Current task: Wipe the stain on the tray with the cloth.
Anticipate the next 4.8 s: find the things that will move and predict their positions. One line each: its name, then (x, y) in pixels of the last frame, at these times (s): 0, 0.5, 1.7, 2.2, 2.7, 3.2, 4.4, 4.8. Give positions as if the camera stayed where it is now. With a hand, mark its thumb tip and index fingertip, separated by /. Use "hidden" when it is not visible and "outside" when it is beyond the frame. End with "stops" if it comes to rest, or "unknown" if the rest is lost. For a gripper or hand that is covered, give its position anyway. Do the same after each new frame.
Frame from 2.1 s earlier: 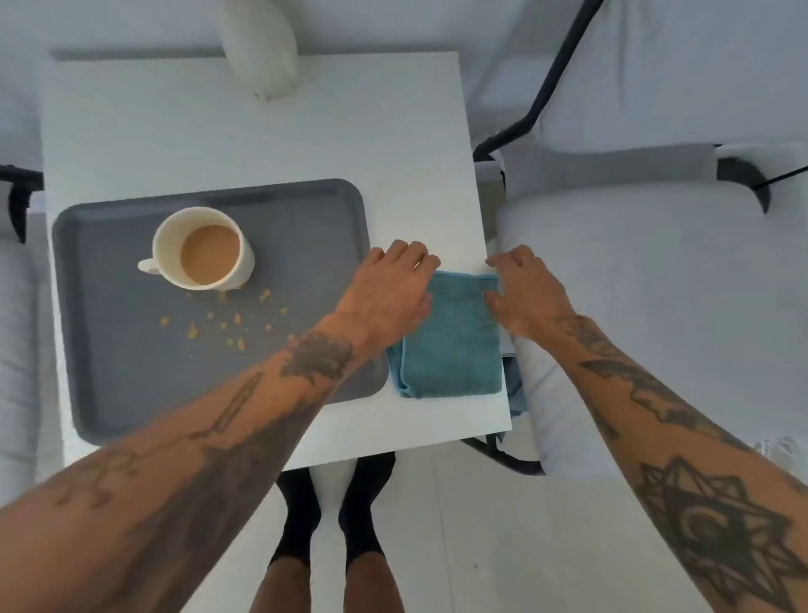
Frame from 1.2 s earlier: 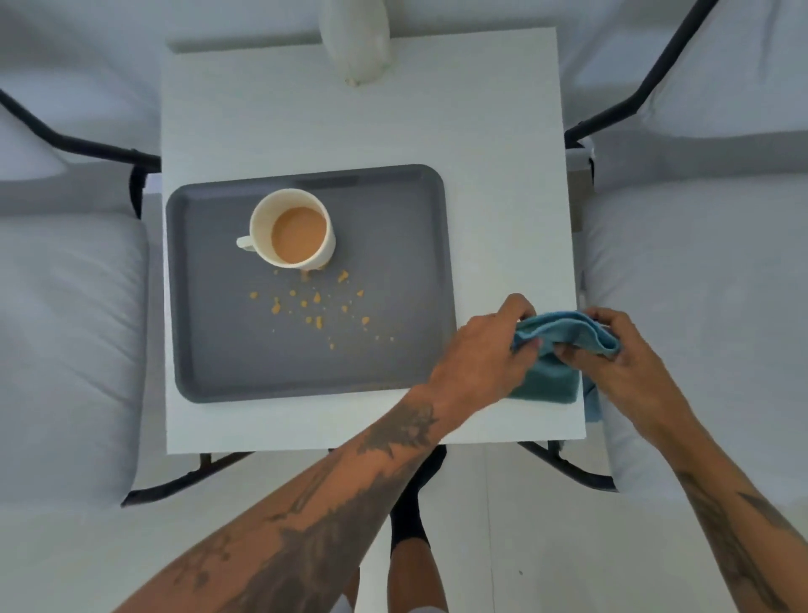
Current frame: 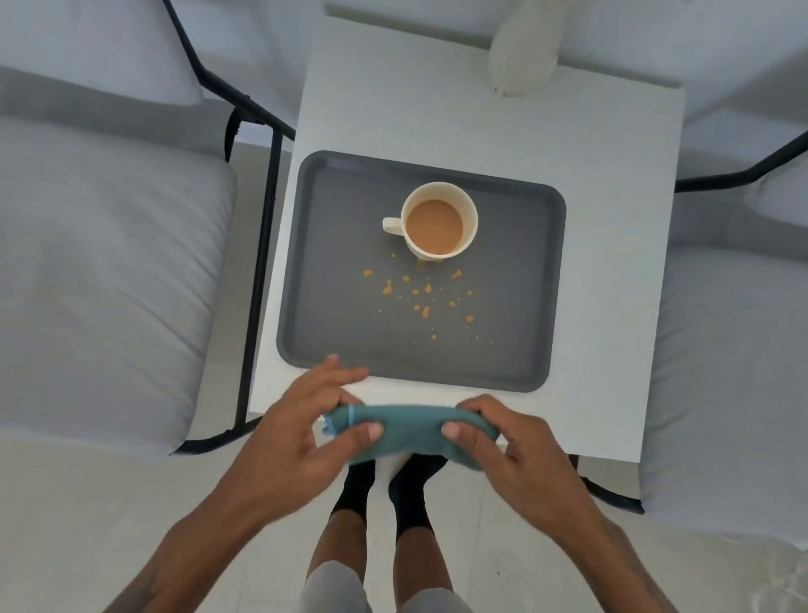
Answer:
teal cloth: (410, 430) (419, 359) (451, 343) (543, 220) (730, 177) (601, 196) (565, 202) (536, 240)
white cup of coffee: (438, 222) (438, 222) (437, 205) (520, 142) (582, 123) (564, 122) (618, 60) (633, 88)
left hand: (378, 434)/(373, 427) (380, 331)/(360, 311) (388, 204)/(380, 235) (422, 185)/(431, 237) (415, 137)/(440, 189) (446, 130)/(403, 198) (476, 88)/(474, 168) (479, 111)/(460, 181)
right hand: (449, 424)/(444, 424) (467, 347)/(488, 333) (470, 357)/(483, 322) (515, 253)/(564, 212) (712, 135)/(670, 54) (629, 111)/(530, 71) (556, 167)/(473, 121) (475, 214)/(489, 175)

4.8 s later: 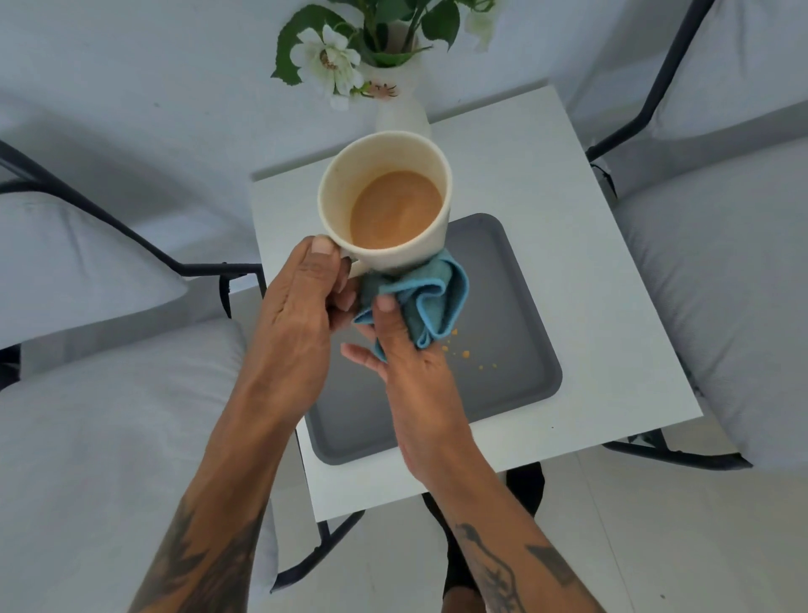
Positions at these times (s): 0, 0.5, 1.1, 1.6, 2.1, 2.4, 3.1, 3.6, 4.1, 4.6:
teal cloth: (423, 297) (491, 445) (493, 433) (493, 433) (511, 439) (481, 431) (470, 484) (491, 531) (472, 500) (477, 498)
white cup of coffee: (385, 201) (367, 258) (384, 269) stops
left hand: (329, 239)/(341, 287) (316, 293)/(328, 330) (347, 285)/(353, 308) (350, 289)/(360, 310) (317, 336)/(325, 342) (469, 453)/(477, 441) (462, 521)/(396, 439) outside/(437, 478) (399, 581)/(398, 527) (424, 497)/(425, 482)
right hand: (375, 297)/(370, 266) (501, 441)/(492, 421) (507, 427)/(505, 405) (509, 431)/(504, 407) (521, 441)/(523, 408) (498, 452)/(495, 406) (515, 458)/(496, 419) (510, 530)/(479, 483) (554, 501)/(556, 468) (508, 451)/(496, 442)

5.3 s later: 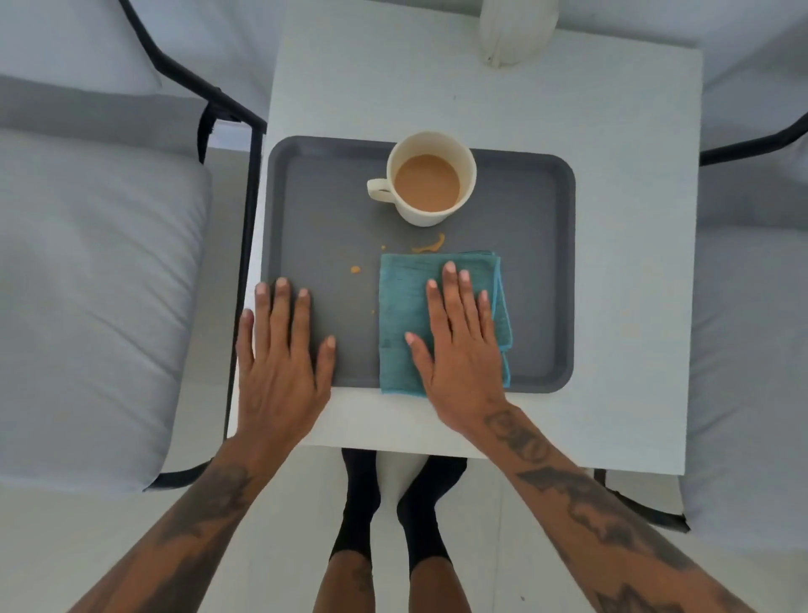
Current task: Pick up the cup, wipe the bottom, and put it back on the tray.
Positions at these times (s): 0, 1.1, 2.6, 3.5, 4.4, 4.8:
teal cloth: (436, 319) (411, 304) (374, 334) (362, 347) (358, 334) (354, 294)
white cup of coffee: (431, 178) (431, 178) (431, 178) (409, 172) (309, 166) (309, 166)
left hand: (323, 339)/(291, 296) (326, 342)/(299, 292) (308, 341)/(306, 286) (402, 213)/(373, 131) (304, 345)/(283, 308) (335, 356)/(319, 322)
right hand: (414, 330)/(436, 279) (385, 318)/(381, 270) (315, 378)/(312, 326) (400, 217)/(434, 130) (326, 391)/(313, 352) (342, 324)/(325, 284)

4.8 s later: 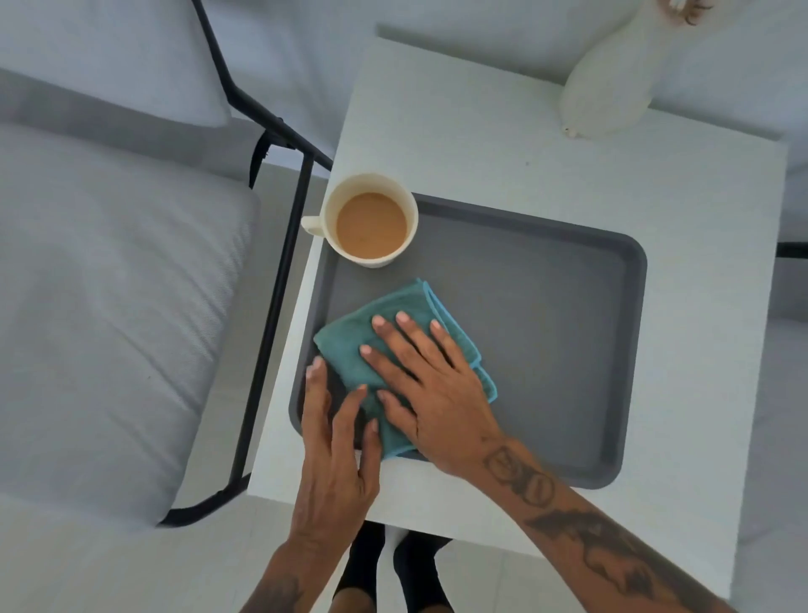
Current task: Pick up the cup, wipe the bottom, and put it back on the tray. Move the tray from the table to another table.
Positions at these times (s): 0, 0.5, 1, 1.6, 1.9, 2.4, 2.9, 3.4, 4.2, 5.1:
teal cloth: (401, 356) (402, 370) (567, 293) (415, 390) (483, 427) (576, 457) outside (715, 477) (695, 443) (697, 451)
white cup of coffee: (370, 220) (370, 220) (370, 220) (370, 220) (370, 220) (370, 220) (370, 220) (370, 220) (370, 220) (398, 231)
left hand: (375, 421)/(362, 382) (388, 428)/(354, 371) (408, 432)/(373, 369) (397, 429)/(368, 364) (404, 410)/(355, 354) (410, 420)/(352, 361) outside/(785, 511) (701, 487)/(724, 445) (643, 431)/(650, 403) (396, 283)/(398, 197)
right hand: (385, 387)/(373, 342) (389, 423)/(367, 380) (556, 322)/(548, 279) (376, 451)/(367, 398) (486, 511)/(466, 446) (645, 523)/(619, 482) outside outside/(801, 459) (717, 467)/(711, 423) (392, 279)/(434, 194)

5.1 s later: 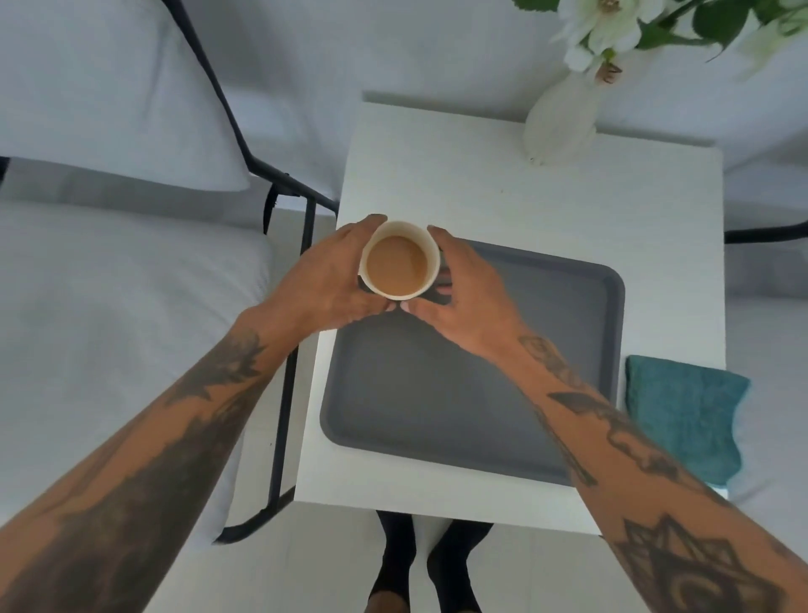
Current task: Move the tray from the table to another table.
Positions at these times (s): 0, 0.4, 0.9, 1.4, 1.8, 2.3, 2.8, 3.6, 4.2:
white cup of coffee: (399, 262) (489, 317) (500, 329) (497, 326) (492, 327) (492, 327) (492, 327) hidden hidden
left hand: (403, 305)/(397, 235) (494, 358)/(483, 268) (504, 375)/(494, 287) (490, 376)/(486, 288) (488, 381)/(488, 283) (369, 372)/(336, 312) (389, 404)/(370, 316) unknown
right hand: (399, 303)/(426, 229) (492, 361)/(520, 284) (506, 373)/(531, 300) (512, 373)/(532, 297) (518, 374)/(536, 297) (577, 407)/(594, 373) (578, 401)/(597, 348) unknown

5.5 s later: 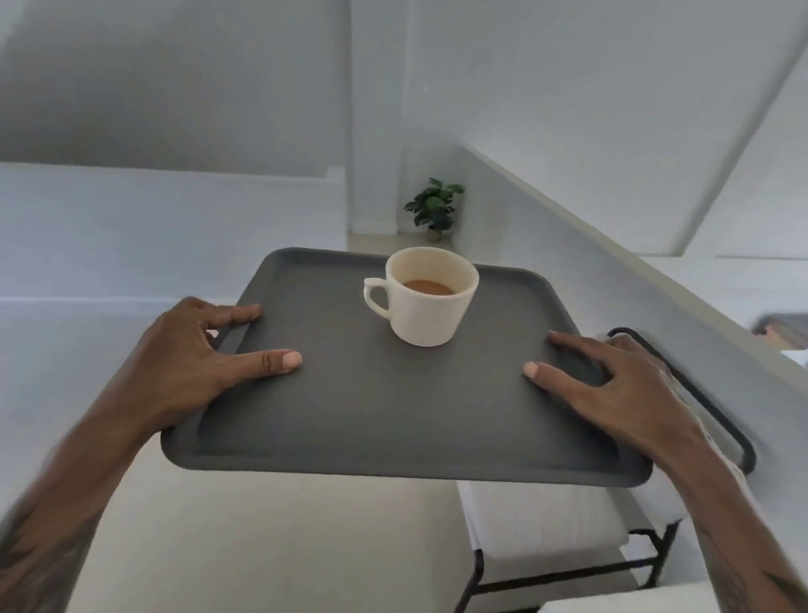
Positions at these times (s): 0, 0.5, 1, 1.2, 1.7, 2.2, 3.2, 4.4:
white cup of coffee: (429, 296) outside outside outside outside outside outside outside
gray plastic tray: (407, 367) outside outside outside outside outside outside outside
left hand: (297, 358)/(267, 302) outside outside outside unknown
right hand: (538, 362)/(545, 330) (99, 294)/(137, 264) outside outside outside outside outside outside

